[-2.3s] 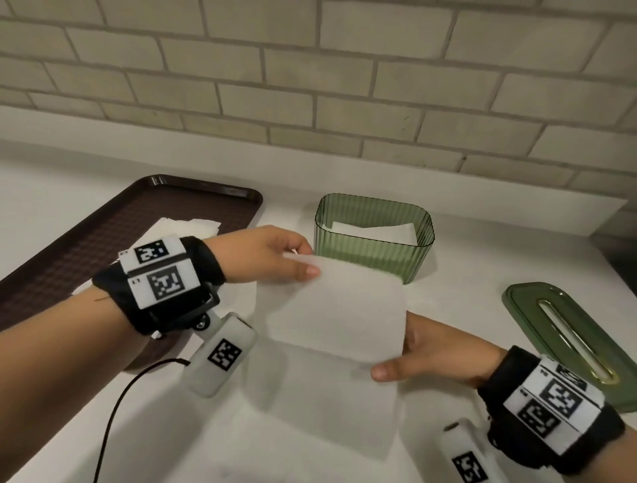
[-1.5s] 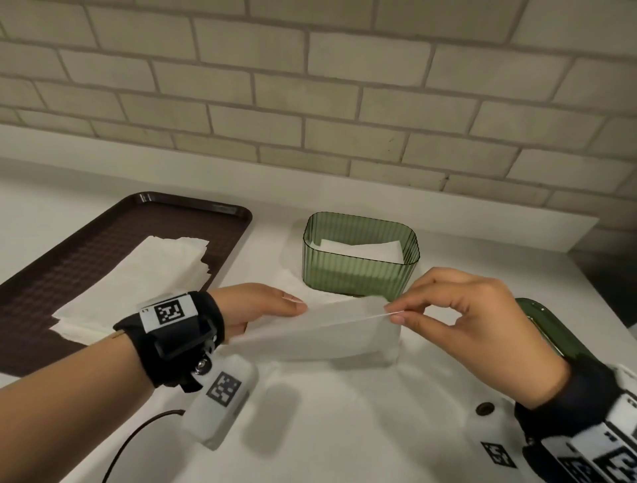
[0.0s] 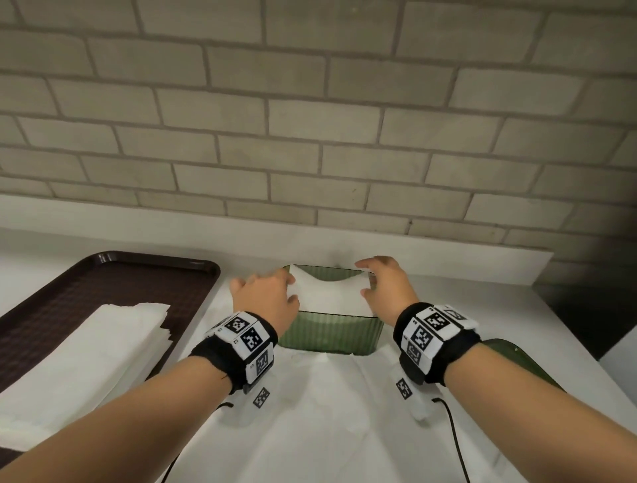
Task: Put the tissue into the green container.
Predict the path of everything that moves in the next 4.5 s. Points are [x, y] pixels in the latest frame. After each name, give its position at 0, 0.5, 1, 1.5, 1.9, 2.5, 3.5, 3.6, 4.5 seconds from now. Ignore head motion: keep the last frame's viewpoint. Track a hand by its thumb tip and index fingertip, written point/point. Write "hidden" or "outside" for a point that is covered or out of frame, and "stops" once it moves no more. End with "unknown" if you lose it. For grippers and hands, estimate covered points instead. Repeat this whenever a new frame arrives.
white paper tissue: [329, 296] [330, 306] [330, 310] [329, 314] [329, 314] [329, 314] [329, 314] [329, 314] hidden
white paper tissue: hidden hidden hidden hidden hidden [346, 475] [410, 426] [416, 387] [344, 280]
left hand: [296, 288]/[294, 275] [317, 291]/[304, 315] [321, 297]/[315, 309] [311, 320]/[322, 314] [304, 393]/[316, 371] [274, 469]/[289, 459] [340, 472]/[335, 406] [360, 449]/[341, 360] [305, 250]/[303, 253]
right hand: [367, 290]/[355, 265] [340, 293]/[348, 307] [338, 298]/[344, 298] [366, 344]/[356, 338] [379, 473]/[357, 415] outside/[352, 430] [438, 390]/[428, 389] [440, 351]/[428, 358] [393, 273]/[395, 248]

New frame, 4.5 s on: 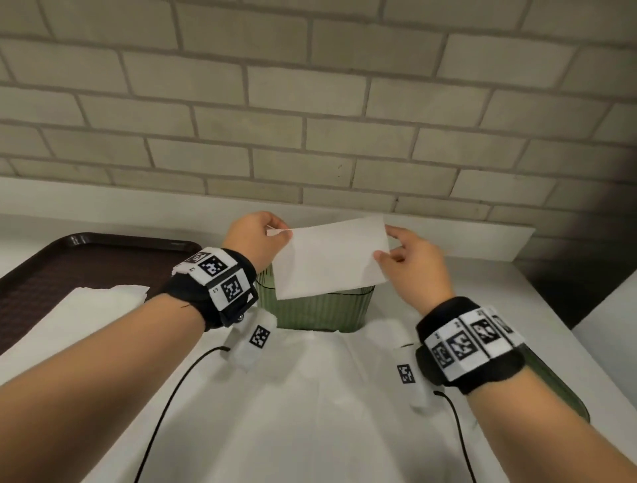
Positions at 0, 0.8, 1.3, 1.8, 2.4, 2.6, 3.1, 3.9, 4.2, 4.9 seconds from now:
white paper tissue: [329, 257] [315, 280] [319, 285] [316, 286] [315, 287] [315, 287] [315, 287] [315, 287] [315, 287] hidden
white paper tissue: hidden hidden hidden hidden hidden [405, 402] [408, 404] [441, 312] [442, 302] [392, 220]
white paper tissue: hidden hidden hidden hidden hidden hidden hidden outside [402, 469] [342, 314]
left hand: [289, 227]/[287, 230] [293, 248]/[289, 233] [303, 274]/[298, 279] [310, 278]/[289, 286] [320, 322]/[322, 327] [319, 347]/[327, 346] [350, 449]/[349, 429] outside/[407, 427] [391, 471]/[387, 423] [327, 282]/[298, 272]
right hand: [378, 249]/[380, 224] [360, 269]/[358, 258] [337, 289]/[341, 280] [330, 280]/[340, 280] [410, 391]/[401, 354] [406, 429]/[395, 354] [407, 399]/[429, 385] [469, 272]/[461, 268] [472, 263]/[464, 258] [407, 237]/[403, 233]

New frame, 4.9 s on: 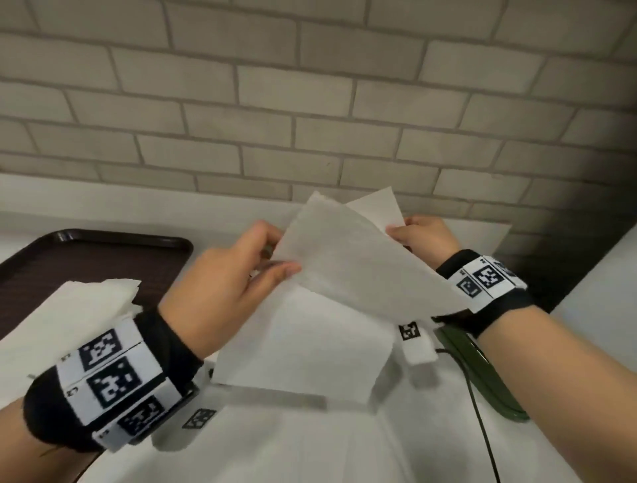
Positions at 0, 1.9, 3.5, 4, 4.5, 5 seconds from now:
white paper tissue: [376, 214] [304, 279] hidden hidden hidden hidden
white paper tissue: [328, 294] [214, 312] [308, 272] [310, 274] [312, 276] [300, 276]
left hand: [315, 266]/[289, 257] [179, 299]/[192, 263] [300, 260]/[294, 255] unknown
right hand: [391, 230]/[387, 226] [312, 279]/[324, 271] [316, 269]/[317, 267] unknown

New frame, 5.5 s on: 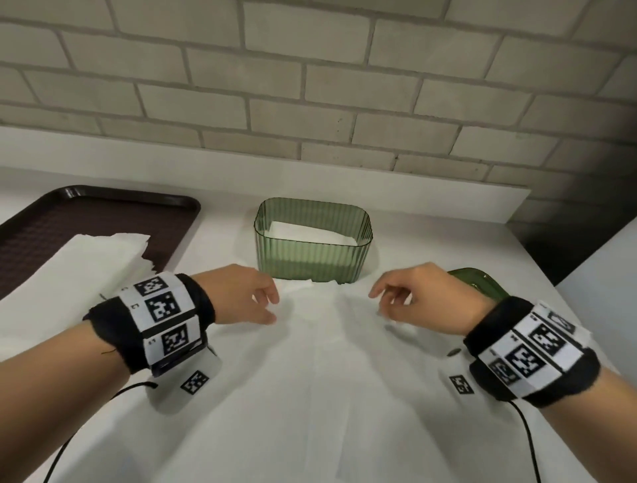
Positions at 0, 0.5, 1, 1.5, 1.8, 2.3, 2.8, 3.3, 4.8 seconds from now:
white paper tissue: hidden hidden [296, 373] [300, 334] [345, 268] [320, 202] [319, 229] hidden hidden
white paper tissue: hidden [241, 351] [225, 343] [215, 331] [255, 324] [267, 333] [278, 357] [310, 245] [311, 235]
left hand: [279, 316]/[281, 302] [217, 350]/[230, 302] [225, 326]/[222, 309] [215, 289]/[207, 285] [201, 294]/[189, 282] [222, 336]/[224, 332] [229, 306]/[228, 308] [242, 225]/[248, 221] [271, 275]/[265, 273]
right hand: [383, 307]/[368, 301] [298, 347]/[303, 320] [269, 348]/[283, 326] [313, 307]/[346, 290] [365, 243]/[377, 252] [355, 209]/[358, 206] [341, 231]/[350, 223] [365, 200]/[358, 211] [340, 267]/[339, 259]

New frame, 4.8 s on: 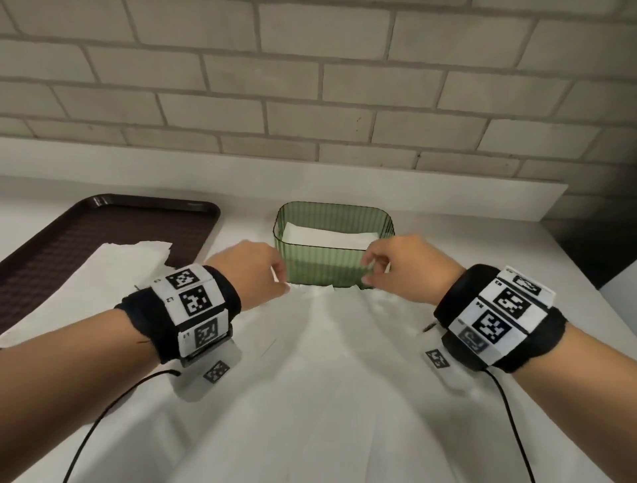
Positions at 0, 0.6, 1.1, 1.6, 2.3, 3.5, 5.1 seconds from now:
white paper tissue: hidden [289, 395] [310, 407] [356, 252] [330, 231] hidden hidden
white paper tissue: hidden hidden [404, 465] [400, 449] [417, 344] [333, 213] [339, 242]
left hand: [291, 282]/[286, 281] [290, 366]/[287, 345] [323, 379]/[330, 363] [331, 200]/[323, 196] [297, 220]/[281, 221] [272, 212]/[278, 213] [317, 237]/[307, 235]
right hand: [363, 273]/[361, 265] [365, 384]/[348, 365] [404, 453]/[371, 421] [410, 398]/[374, 402] [422, 286]/[419, 293] [372, 221]/[376, 209] [357, 249]/[360, 245]

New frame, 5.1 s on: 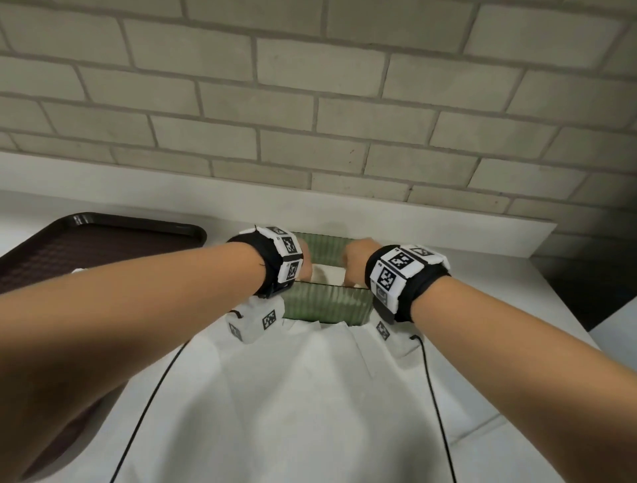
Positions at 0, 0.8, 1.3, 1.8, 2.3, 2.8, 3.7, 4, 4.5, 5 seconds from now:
white paper tissue: hidden hidden hidden [203, 443] [203, 443] [185, 406] outside [319, 395] [327, 267] [323, 266]
left hand: [305, 270]/[294, 268] [269, 370]/[268, 367] [210, 451]/[212, 440] [197, 364]/[196, 347] [223, 347]/[230, 331] [192, 374]/[208, 355] [216, 354]/[204, 349] [252, 291]/[247, 309] [274, 232]/[270, 214] [277, 240]/[279, 231]
right hand: [346, 283]/[349, 278] [386, 399]/[379, 372] outside/[407, 482] outside outside/[248, 440] [249, 474]/[230, 458] [339, 421]/[347, 425] [391, 329]/[408, 332] [384, 249]/[386, 224] [382, 252]/[369, 248]

